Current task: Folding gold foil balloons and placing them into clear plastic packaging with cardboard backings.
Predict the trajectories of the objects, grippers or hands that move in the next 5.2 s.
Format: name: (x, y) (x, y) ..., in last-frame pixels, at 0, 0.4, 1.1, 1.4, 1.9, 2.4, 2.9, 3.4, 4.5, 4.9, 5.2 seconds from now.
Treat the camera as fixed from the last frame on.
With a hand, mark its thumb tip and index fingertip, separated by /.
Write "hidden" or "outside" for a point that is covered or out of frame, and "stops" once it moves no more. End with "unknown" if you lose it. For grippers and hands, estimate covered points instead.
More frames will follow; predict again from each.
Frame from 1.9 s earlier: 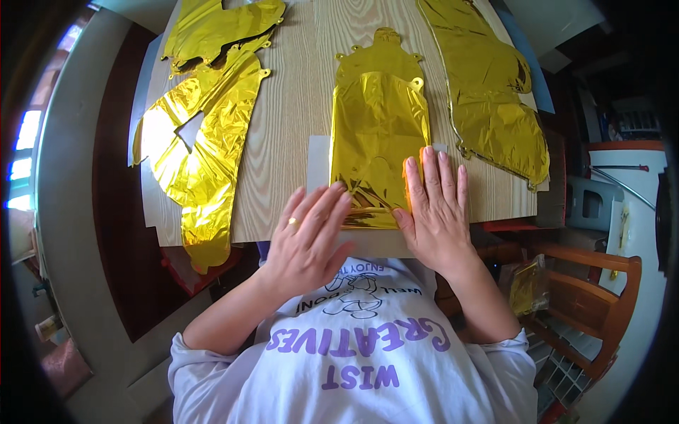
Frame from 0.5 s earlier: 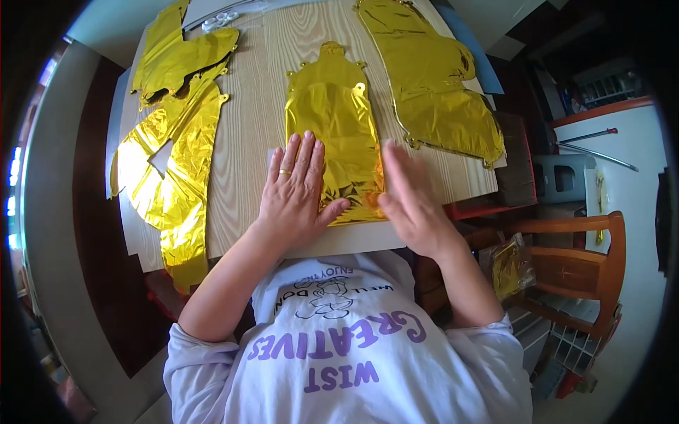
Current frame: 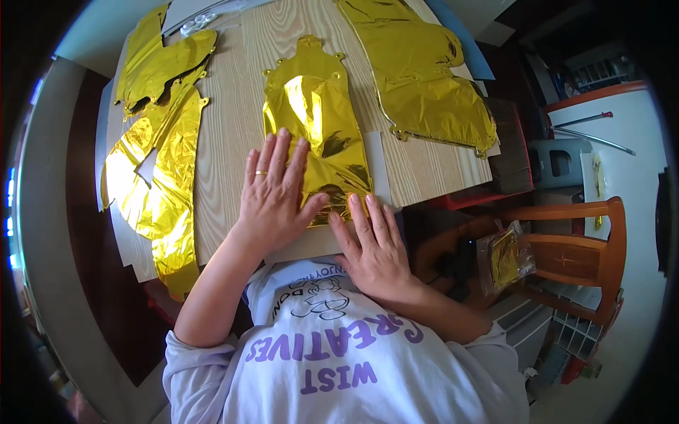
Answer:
gold foil balloon with red valve mark: (314, 138) (315, 133) (315, 142) (322, 147) (316, 204) (316, 237) (312, 245) (322, 286) (312, 163) (322, 162) (313, 165)
gray cardboard backing: (324, 199) (324, 199) (324, 199) (327, 205) (330, 256) (329, 283) (326, 286) (329, 307) (321, 176) (327, 177) (321, 181)
left hand: (321, 194)/(295, 138) (348, 209)/(366, 185) (305, 198)/(314, 163) (306, 215)/(314, 177) (262, 266)/(259, 263) (280, 261)/(280, 253) (275, 271)/(256, 235) (274, 301)/(272, 282) (248, 145)/(232, 142) (317, 186)/(294, 129) (320, 190)/(293, 128)
right hand: (339, 257)/(335, 214) (341, 255)/(335, 215) (345, 257)/(348, 212) (382, 216)/(397, 225) (374, 255)/(365, 247) (369, 246)/(361, 236) (361, 245)/(361, 210) (375, 284)/(371, 267) (339, 122)/(343, 122) (350, 123)/(363, 110) (319, 154)/(325, 102)

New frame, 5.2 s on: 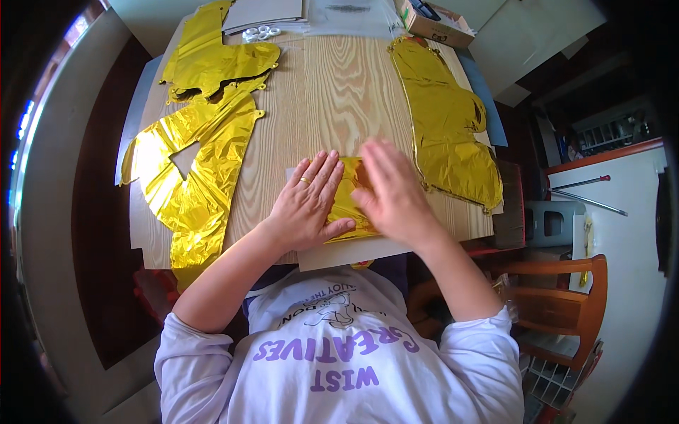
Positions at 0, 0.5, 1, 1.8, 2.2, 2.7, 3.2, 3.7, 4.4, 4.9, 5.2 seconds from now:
gold foil balloon with red valve mark: (350, 199) (347, 203) (342, 205) (352, 208) (354, 224) (339, 247) (343, 243) (344, 237) (351, 226) (350, 218) (354, 218)
gray cardboard backing: (350, 214) (348, 218) (344, 218) (350, 218) (346, 229) (340, 254) (345, 249) (344, 243) (348, 232) stops
left hand: (351, 222)/(337, 163) (347, 239)/(335, 171) (347, 244)/(332, 182) (332, 192)/(329, 159) (356, 214)/(365, 180) (351, 216)/(344, 190) (337, 202)/(332, 204) (333, 201)/(323, 199) (334, 206)/(339, 186) (347, 237)/(344, 188) (345, 246)/(343, 187)
right hand: (358, 191)/(371, 146) (355, 206)/(368, 158) unknown

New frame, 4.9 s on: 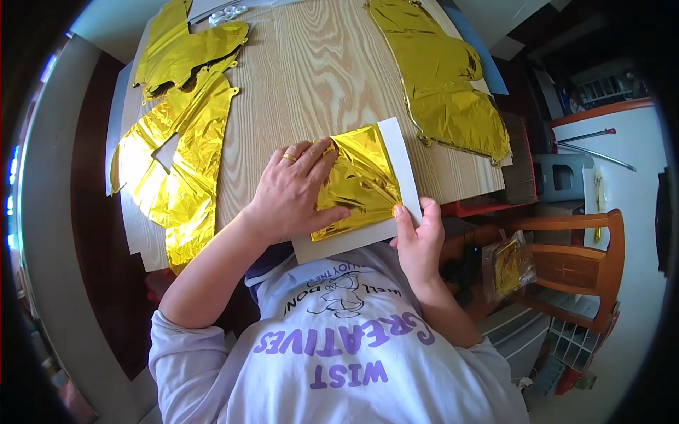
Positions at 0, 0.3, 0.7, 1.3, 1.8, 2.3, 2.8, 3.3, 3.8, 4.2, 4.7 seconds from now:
gray cardboard backing: (346, 191) (347, 194) (342, 195) (344, 192) (340, 195) (342, 198) (341, 194) (345, 193) (353, 193) (418, 212) (379, 52)
left hand: (344, 205)/(334, 152) (344, 215)/(333, 151) (345, 216)/(334, 151) (377, 226)/(341, 150) (348, 229)/(319, 156) (346, 232)/(318, 155) (376, 202)/(339, 144) (366, 212)/(319, 155) (362, 200)/(324, 153) (320, 174)/(313, 147) (314, 182)/(306, 162)
right hand: (398, 208)/(408, 204) (412, 193)/(432, 165) (327, 191)/(340, 136) (336, 192)/(347, 133) (334, 194)/(349, 134) (343, 194)/(354, 136) (344, 190)/(354, 133) (345, 189)/(356, 134) (415, 223)/(417, 231) (477, 224)/(474, 221) (431, 93)/(431, 87)

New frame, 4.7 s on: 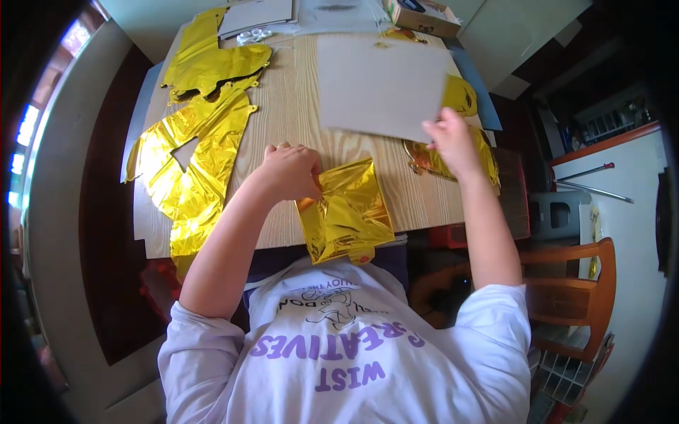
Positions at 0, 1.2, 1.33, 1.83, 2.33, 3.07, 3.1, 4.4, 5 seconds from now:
gold foil balloon with red valve mark: (345, 210) (325, 172) (322, 192) (327, 179) (329, 192) (330, 191) (329, 191) (333, 186) (332, 167)
gray cardboard backing: (382, 87) (325, 160) (325, 180) (330, 187) (330, 194) stops
left hand: (313, 199)/(308, 180) (291, 177)/(275, 133) (284, 180)/(275, 137) (275, 187)/(279, 145) (328, 206)/(306, 154) (307, 169)/(298, 142) (301, 164)/(296, 141) (305, 186)/(310, 176) (307, 166)/(302, 166)
right hand: (425, 126)/(426, 120) (330, 154)/(325, 121) (334, 179)/(332, 141) (342, 158)/(342, 126) (338, 180)/(347, 139) (366, 229)/(353, 208) (367, 229)/(352, 207) (363, 241)/(350, 225) (348, 178)/(350, 177)

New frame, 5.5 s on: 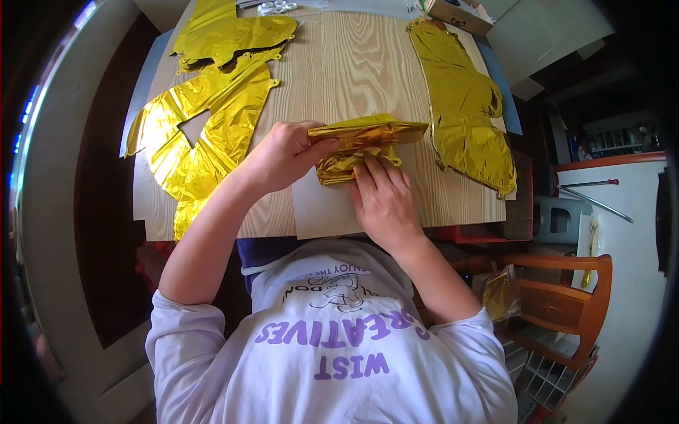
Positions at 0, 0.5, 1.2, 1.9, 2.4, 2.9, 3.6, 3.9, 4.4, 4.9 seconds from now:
gold foil balloon with red valve mark: (361, 146) (361, 152) (364, 172) (368, 177) (365, 158) (366, 167) (349, 182) (349, 172) (364, 169) (360, 170)
gray cardboard backing: (345, 191) (345, 191) (345, 191) (345, 191) (345, 191) (345, 191) (349, 188) (349, 179) (358, 175) (354, 173)
small white ribbon roll: hidden hidden hidden (316, 4) (409, 215) hidden hidden hidden hidden hidden
left hand: (331, 144)/(328, 142) (326, 185)/(344, 164) (340, 204)/(348, 185) (345, 210)/(352, 190) (325, 184)/(341, 162) (327, 198)/(346, 172) (344, 220)/(334, 148) unknown
right hand: (354, 187)/(359, 163) (363, 195)/(368, 172) (387, 89)/(385, 87) (324, 12)/(324, 11) (413, 222)/(414, 217) (445, 202)/(440, 188) (358, 188)/(376, 141) (358, 178)/(369, 127) (385, 15)/(391, 18) (369, 5)/(381, 5)

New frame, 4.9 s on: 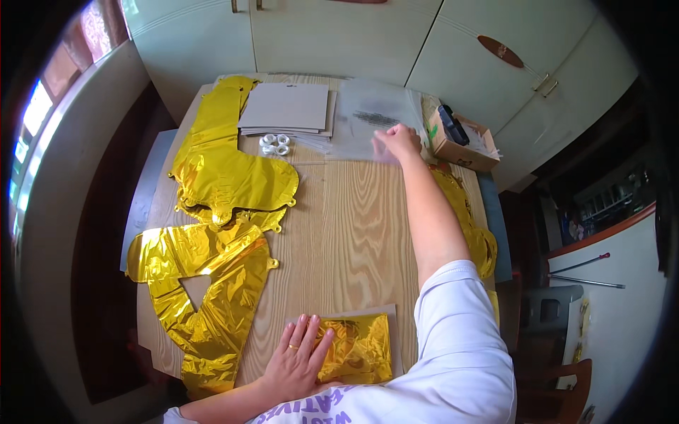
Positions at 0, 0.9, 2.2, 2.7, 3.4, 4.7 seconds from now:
gold foil balloon with red valve mark: (350, 350) (350, 356) (355, 390) (348, 382) (350, 380) (362, 391)
gray cardboard backing: (345, 351) (347, 361) (356, 392) (347, 385) (350, 383) (357, 393)
clear plastic bag: (373, 125) (352, 277) (316, 294) (326, 319) (367, 301) (341, 297)
left hand: (342, 385)/(327, 333) (321, 262)/(328, 256) (307, 315)/(302, 310) (309, 345)/(304, 341) (321, 329)/(335, 314) (332, 335)/(341, 326)
right hand: (378, 136)/(390, 135) (371, 251)/(386, 253) (369, 408)/(367, 393) (369, 398)/(362, 383) (363, 397)/(357, 385) (383, 404)/(375, 391)

